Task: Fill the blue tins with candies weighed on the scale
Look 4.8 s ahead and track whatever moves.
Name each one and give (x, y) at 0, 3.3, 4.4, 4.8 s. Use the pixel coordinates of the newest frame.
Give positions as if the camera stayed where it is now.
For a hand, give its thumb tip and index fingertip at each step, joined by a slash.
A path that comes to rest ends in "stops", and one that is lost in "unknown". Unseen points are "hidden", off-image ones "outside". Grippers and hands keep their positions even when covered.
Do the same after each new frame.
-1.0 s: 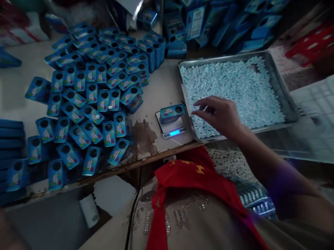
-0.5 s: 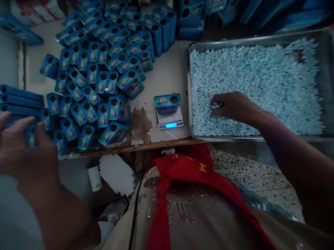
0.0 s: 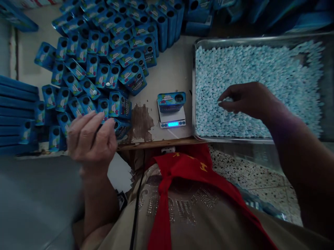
left hand: (112, 127)/(117, 119) (115, 103)/(104, 85) (157, 115)/(152, 98) (155, 114)/(154, 101)
right hand: (218, 105)/(217, 105) (222, 106)/(220, 106) (181, 99)/(172, 100) (204, 115)/(202, 109)

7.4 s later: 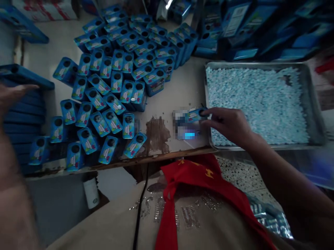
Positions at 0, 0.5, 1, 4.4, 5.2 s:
blue candy tin: (194, 116) (193, 112) (193, 112) (11, 70) (42, 74)
blue candy tin: hidden hidden hidden (155, 100) (199, 116)
right hand: (205, 118)/(202, 116) (225, 127)/(218, 119) (230, 121)/(228, 121) (167, 97)/(160, 100) (212, 111)/(206, 112)

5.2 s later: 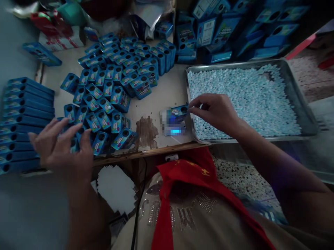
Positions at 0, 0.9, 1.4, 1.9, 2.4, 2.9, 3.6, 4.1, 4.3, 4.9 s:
blue candy tin: (178, 113) (179, 112) (179, 112) (179, 112) (179, 112) (179, 112) (179, 112) (183, 109) (179, 111) (180, 112)
right hand: (186, 107)/(184, 109) (205, 124)/(198, 115) (209, 118)/(206, 118) (193, 108)/(186, 108) (189, 101)/(185, 101) (207, 126)/(200, 119) (207, 117)/(210, 116) (202, 105)/(206, 102) (201, 108)/(203, 104) (184, 108)/(190, 105)

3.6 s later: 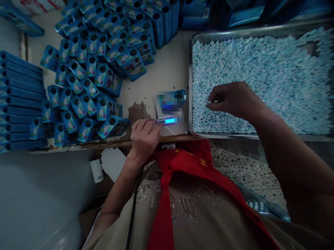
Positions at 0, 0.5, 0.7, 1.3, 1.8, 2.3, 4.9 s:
blue candy tin: (172, 99) (178, 97) (170, 100) (15, 55) stops
left hand: (158, 126)/(162, 125) (186, 90)/(185, 90) (177, 90)/(176, 90) (183, 132)/(186, 131) (184, 132)/(186, 135) (171, 135)/(170, 137) (46, 82)/(31, 84)
right hand: (206, 108)/(209, 106) (197, 94)/(205, 89) (196, 97)/(201, 91) (174, 97)/(184, 92) (178, 97)/(180, 92) (190, 93)/(193, 90) (165, 93)/(165, 95)

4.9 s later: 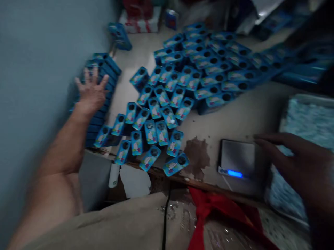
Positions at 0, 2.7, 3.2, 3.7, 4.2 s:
right hand: (255, 143)/(247, 140) (297, 172)/(298, 152) (325, 180)/(316, 175) (278, 171)/(265, 168) (295, 163)/(289, 161)

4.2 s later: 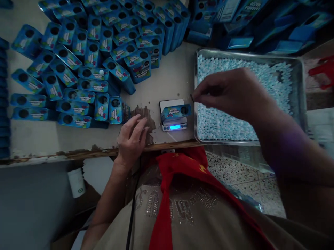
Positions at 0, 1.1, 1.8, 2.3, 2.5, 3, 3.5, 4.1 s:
left hand: (146, 128)/(146, 119) (148, 125)/(150, 117) (150, 123)/(156, 115) (147, 125)/(152, 118) (145, 125)/(151, 118) (143, 128)/(150, 120) (144, 130)/(151, 123) (145, 131)/(150, 123)
right hand: (192, 102)/(190, 103) (206, 112)/(201, 110) (205, 117)/(202, 108) (217, 112)/(214, 111) (207, 109)/(202, 108) (187, 111)/(180, 110) unknown

